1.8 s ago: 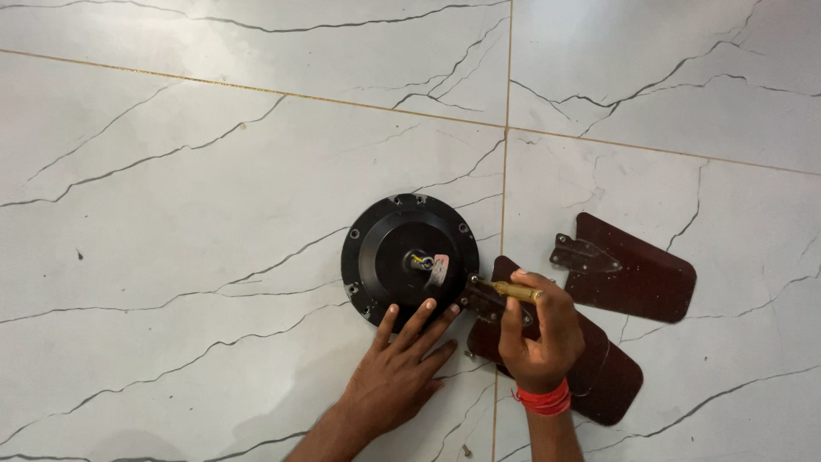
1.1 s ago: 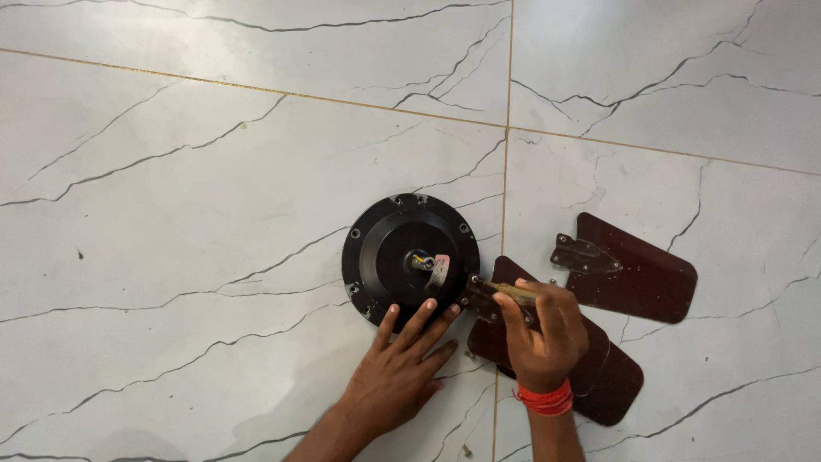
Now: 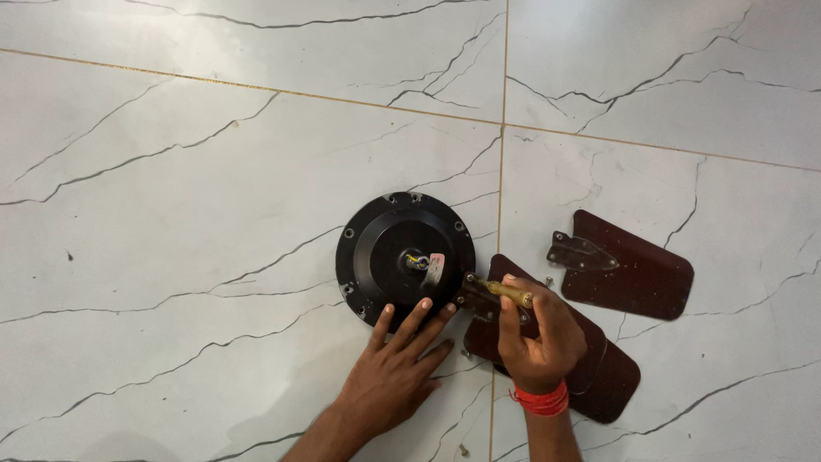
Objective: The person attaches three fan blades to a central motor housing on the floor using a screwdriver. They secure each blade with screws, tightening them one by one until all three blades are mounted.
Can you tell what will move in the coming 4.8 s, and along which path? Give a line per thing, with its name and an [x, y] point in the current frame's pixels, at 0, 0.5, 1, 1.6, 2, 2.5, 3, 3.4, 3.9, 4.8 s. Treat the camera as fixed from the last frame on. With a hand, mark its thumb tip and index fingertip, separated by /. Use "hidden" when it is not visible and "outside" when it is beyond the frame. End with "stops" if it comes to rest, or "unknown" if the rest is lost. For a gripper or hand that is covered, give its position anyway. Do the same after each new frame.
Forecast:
yellow-handled screwdriver: [504, 290] [507, 290] [506, 288] [508, 288] [503, 302] [501, 301] [498, 303] [497, 305] [500, 301] [495, 336]
right hand: [508, 291]/[518, 283] [500, 292]/[532, 274] [507, 288]/[518, 280] [503, 286]/[514, 286] [500, 295]/[507, 295] [509, 303]/[537, 283] [503, 307]/[529, 287] [506, 304]/[511, 295] [502, 304]/[520, 286] [494, 340]/[502, 328]

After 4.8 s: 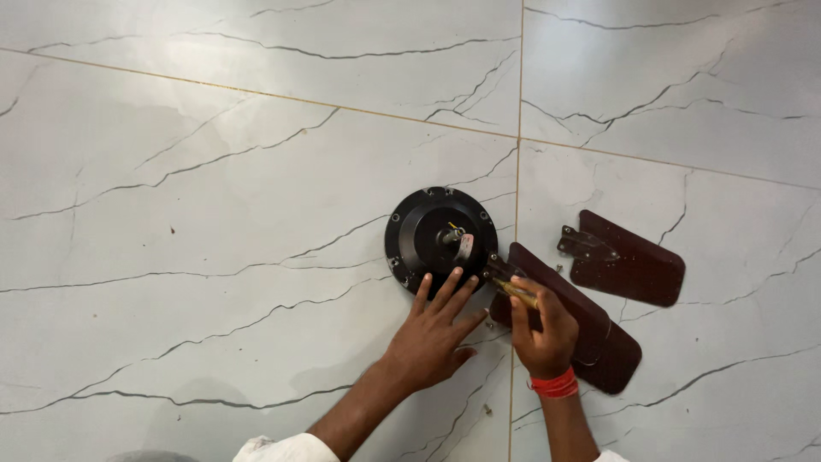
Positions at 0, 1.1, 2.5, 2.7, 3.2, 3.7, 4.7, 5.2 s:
yellow-handled screwdriver: [516, 291] [492, 353] [485, 346] [487, 343] [575, 355] [599, 349] [600, 192] [593, 248]
black round fan motor housing: [441, 243] [441, 243] [441, 243] [441, 243] [443, 240] [451, 248] [447, 236] [460, 252]
brown fan blade: [555, 300] [555, 300] [555, 300] [555, 300] [550, 302] [580, 301] [546, 182] [561, 199]
left hand: [476, 357]/[486, 314] [451, 346]/[433, 287] [432, 303]/[409, 249] [428, 303]/[406, 249] [424, 300]/[401, 248] [424, 300]/[408, 252] [393, 293]/[403, 252] [404, 289]/[406, 252]
right hand: [515, 295]/[521, 283] [490, 375]/[496, 361] [482, 360]/[490, 347] [479, 359]/[482, 352] [558, 355]/[555, 337] [591, 349]/[583, 326] [588, 200]/[585, 193] [574, 256]/[568, 254]

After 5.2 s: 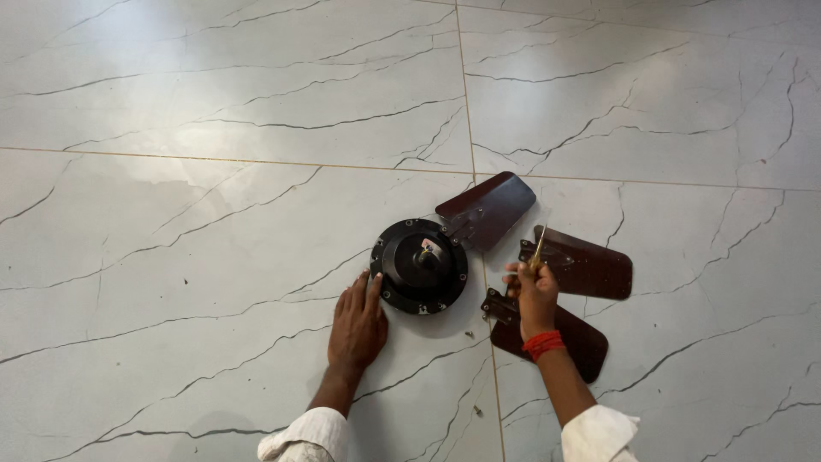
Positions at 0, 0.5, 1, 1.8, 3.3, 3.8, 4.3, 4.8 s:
yellow-handled screwdriver: [536, 255] [471, 336] [479, 333] [455, 339] [485, 300] [481, 303] [476, 304] [469, 307]
small metal screw: [468, 334] hidden hidden [446, 322] [461, 280] stops
right hand: [522, 265]/[519, 265] [463, 340]/[482, 351] [462, 326]/[470, 331] [444, 329]/[457, 336] [464, 285]/[484, 298] [458, 289]/[480, 301] [458, 287]/[478, 300] [459, 285]/[470, 298]

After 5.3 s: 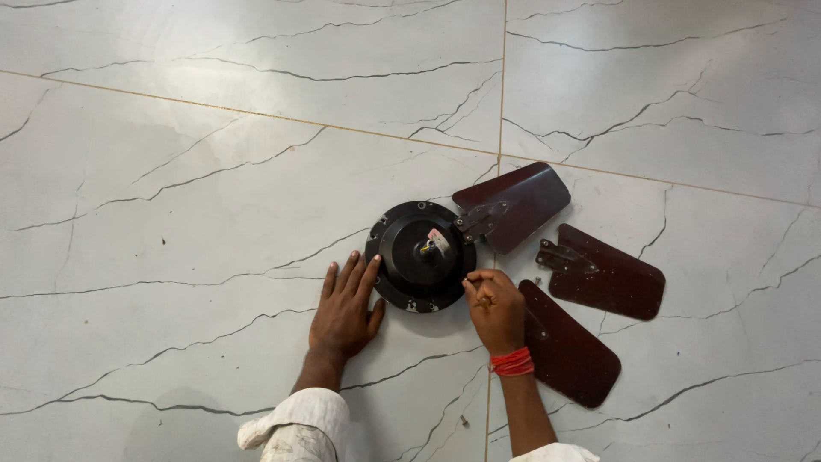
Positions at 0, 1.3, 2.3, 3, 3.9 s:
yellow-handled screwdriver: [484, 303] [505, 261] [494, 275] stops
left hand: [382, 299]/[375, 256] [381, 300]/[374, 255] [422, 318]/[370, 255] stops
right hand: [463, 283]/[481, 300] [510, 269]/[512, 268] [498, 280]/[515, 256] [496, 280]/[500, 260] [502, 277]/[504, 263]

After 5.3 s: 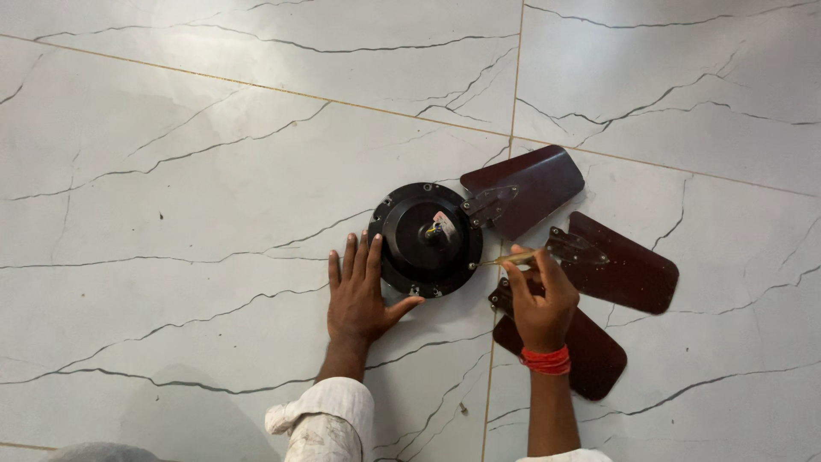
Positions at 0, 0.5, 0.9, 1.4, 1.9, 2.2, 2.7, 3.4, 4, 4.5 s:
right hand: [508, 262]/[525, 241] [515, 263]/[530, 244] [514, 262]/[525, 241] [501, 264]/[516, 244] [509, 262]/[530, 247] [503, 264]/[531, 241] [510, 264]/[540, 240] [500, 267]/[527, 239] [497, 269]/[520, 242] [491, 266]/[504, 248]

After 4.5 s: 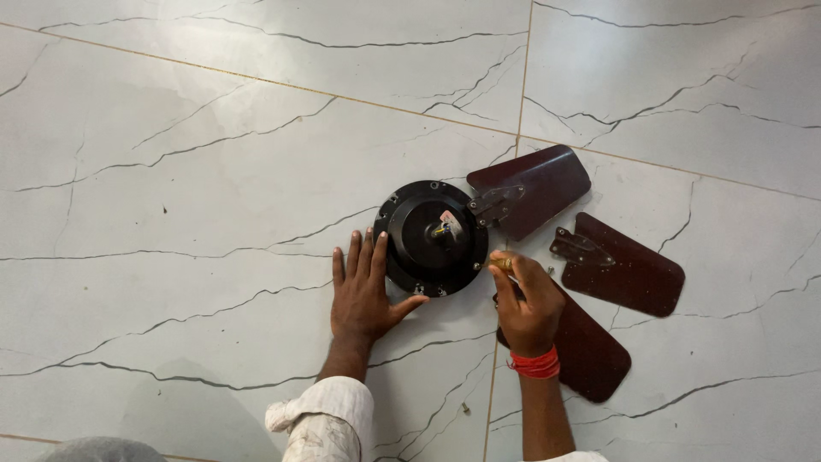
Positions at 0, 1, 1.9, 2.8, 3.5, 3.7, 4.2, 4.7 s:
left hand: [430, 302]/[381, 233] [430, 302]/[381, 232] [419, 290]/[382, 231] [421, 297]/[383, 234] [427, 300]/[382, 235] stops
right hand: [496, 266]/[510, 249] [500, 258]/[518, 251] [492, 268]/[506, 248] [503, 266]/[514, 242] [499, 284]/[497, 264] [531, 272]/[521, 265] [516, 279]/[528, 283] [493, 281]/[514, 284]

